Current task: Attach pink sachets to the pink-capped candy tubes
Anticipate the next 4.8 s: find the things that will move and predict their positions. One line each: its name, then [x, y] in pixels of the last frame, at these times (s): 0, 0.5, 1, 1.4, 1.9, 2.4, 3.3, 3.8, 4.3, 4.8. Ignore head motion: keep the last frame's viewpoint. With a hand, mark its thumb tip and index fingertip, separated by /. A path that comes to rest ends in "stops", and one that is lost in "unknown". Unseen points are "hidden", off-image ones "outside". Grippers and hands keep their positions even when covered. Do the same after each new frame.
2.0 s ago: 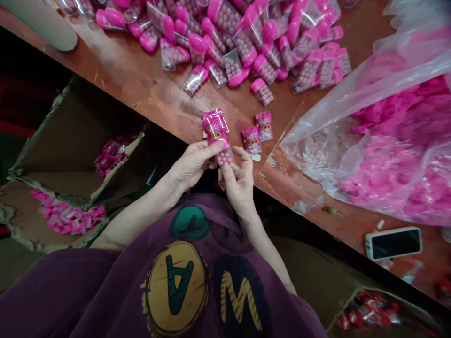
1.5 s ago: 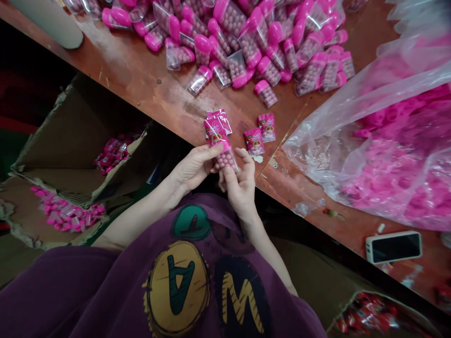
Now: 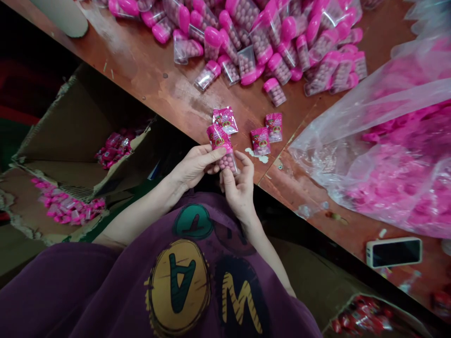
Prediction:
pink-capped candy tube: [227, 159] [229, 159] [233, 154] [232, 154] [277, 124] [281, 121] stops
pink printed sachet: [218, 138] [219, 142] [232, 147] [230, 150] [277, 124] [281, 121] stops
pink-capped candy tube: [275, 92] [275, 92] [275, 92] [275, 92] [275, 92] [275, 92] [276, 89] [265, 117] [268, 126] [254, 143]
pink printed sachet: [225, 120] [225, 120] [225, 120] [225, 120] [225, 120] [223, 118] [236, 108] [237, 111] [235, 131] [236, 122]
left hand: [229, 146]/[226, 157] [231, 148]/[229, 160] [247, 158]/[230, 171] [243, 155]/[229, 165] [221, 137]/[218, 146] [222, 125]/[222, 136] [238, 110]/[228, 121] [241, 113]/[230, 127] [238, 121]/[233, 134] [234, 113]/[226, 132]
right hand: [224, 168]/[234, 153] [227, 167]/[235, 152] [236, 162]/[232, 148] [229, 165]/[234, 149] [267, 139]/[290, 117] [232, 136]/[227, 126] [281, 93]/[286, 88] [246, 116]/[257, 113] [244, 119]/[256, 116] [257, 134]/[255, 139]

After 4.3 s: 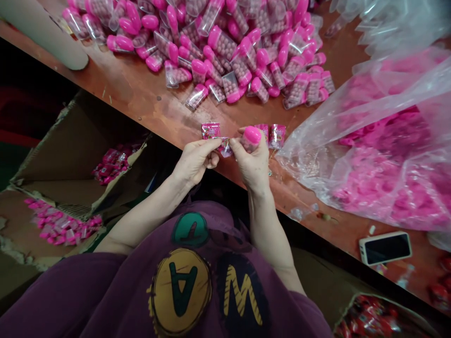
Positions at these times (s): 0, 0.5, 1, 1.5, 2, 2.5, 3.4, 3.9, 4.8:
pink-capped candy tube: [250, 140] [240, 156] [233, 159] [229, 161] [224, 156] [226, 153] [253, 131] stops
pink printed sachet: [223, 146] [222, 138] [225, 142] [222, 145] [217, 141] [224, 147] [253, 131] stops
pink-capped candy tube: [232, 87] [232, 87] [232, 87] [232, 87] [232, 87] [232, 87] [232, 87] [232, 87] [242, 121]
pink printed sachet: [211, 131] [211, 131] [211, 131] [211, 131] [211, 131] [211, 131] [209, 130] [210, 140] [206, 130]
left hand: [225, 137]/[221, 148] [220, 130]/[215, 146] [232, 140]/[224, 153] [235, 150]/[227, 160] [228, 143]/[218, 157] [234, 158]/[229, 166] [203, 135]/[205, 145] [218, 133]/[212, 149] [210, 130]/[205, 142]
right hand: [230, 135]/[240, 131] [242, 147]/[241, 151] [236, 151]/[231, 145] [228, 158]/[230, 143] [222, 162]/[229, 145] [230, 160]/[232, 145] [211, 148]/[211, 130] [221, 155]/[210, 147] [233, 116]/[234, 113]

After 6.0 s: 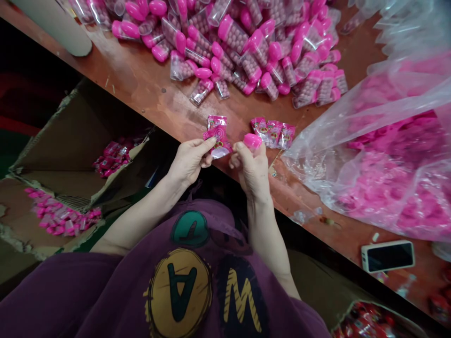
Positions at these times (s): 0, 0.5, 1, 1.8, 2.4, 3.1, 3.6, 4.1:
pink-capped candy tube: [252, 145] [235, 160] [234, 163] [226, 163] [226, 163] [228, 157] [227, 154] hidden
pink printed sachet: [218, 142] [219, 145] [214, 141] [215, 144] [213, 140] [225, 150] [225, 150] hidden
left hand: [220, 136]/[212, 150] [221, 134]/[213, 154] [216, 130]/[207, 149] [220, 135]/[215, 156] [227, 148]/[216, 165] [234, 158]/[227, 170] [233, 156]/[224, 171] [214, 133]/[216, 146]
right hand: [238, 141]/[247, 141] [231, 157]/[232, 159] [230, 160]/[231, 162] [225, 159]/[223, 153] [222, 167]/[229, 149] [228, 165]/[231, 145] [226, 167]/[227, 147] [235, 143]/[245, 121]

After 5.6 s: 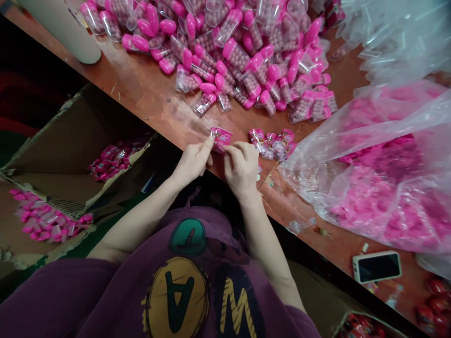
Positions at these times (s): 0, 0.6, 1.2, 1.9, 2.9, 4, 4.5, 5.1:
pink-capped candy tube: [204, 103] [204, 103] [204, 103] [205, 102] [246, 173] [232, 182] stops
pink printed sachet: [221, 138] [225, 144] [212, 138] [186, 135] [226, 156] [225, 163] [221, 158] [221, 160]
left hand: [219, 140]/[216, 160] [233, 147]/[219, 164] [205, 133]/[199, 147] [187, 128]/[181, 142] [225, 150]/[218, 162] [237, 167]/[226, 175] [234, 165]/[223, 176] [234, 167]/[225, 179]
right hand: [227, 151]/[220, 147] [229, 150]/[227, 155] [221, 127]/[218, 140] [200, 108]/[203, 95] [248, 177]/[249, 161] [222, 186]/[241, 166] [233, 184]/[236, 167] [232, 183]/[238, 169]

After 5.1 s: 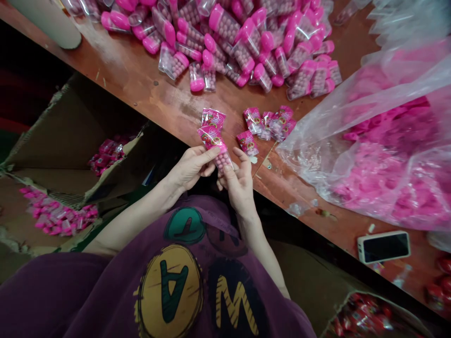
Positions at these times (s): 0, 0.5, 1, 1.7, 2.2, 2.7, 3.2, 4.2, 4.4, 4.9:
pink-capped candy tube: [223, 161] [221, 160] [222, 160] [218, 158] [220, 156] [269, 130] [267, 124] stops
pink printed sachet: [211, 138] [211, 137] [215, 140] [211, 139] [218, 150] [269, 128] [267, 124] stops
left hand: [226, 145]/[218, 160] [223, 145]/[221, 158] [226, 146]/[219, 159] [222, 147]/[217, 157] [225, 157]/[224, 168] [226, 149]/[231, 157] [203, 136]/[206, 141] [202, 119]/[205, 121] [203, 121]/[207, 122] [204, 120]/[209, 122]
right hand: [226, 163]/[232, 149] [225, 163]/[230, 150] [223, 161]/[229, 149] [216, 163]/[227, 149] [221, 164]/[227, 151] [260, 143]/[277, 125] [213, 134]/[211, 124] [211, 122]/[210, 125] [215, 121]/[216, 119] [217, 118]/[222, 107]

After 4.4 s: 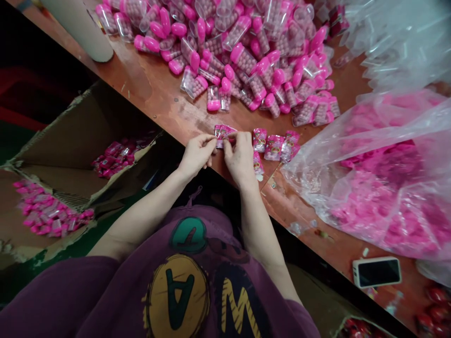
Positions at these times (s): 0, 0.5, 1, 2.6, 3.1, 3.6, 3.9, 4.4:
pink printed sachet: [225, 134] [224, 134] [219, 134] hidden hidden hidden [263, 165] [249, 156]
pink-capped candy tube: [214, 99] [214, 99] [214, 99] hidden hidden [304, 209] [316, 192] [278, 176]
right hand: [226, 140]/[227, 138] [228, 138]/[234, 128] [228, 134]/[229, 137] unknown

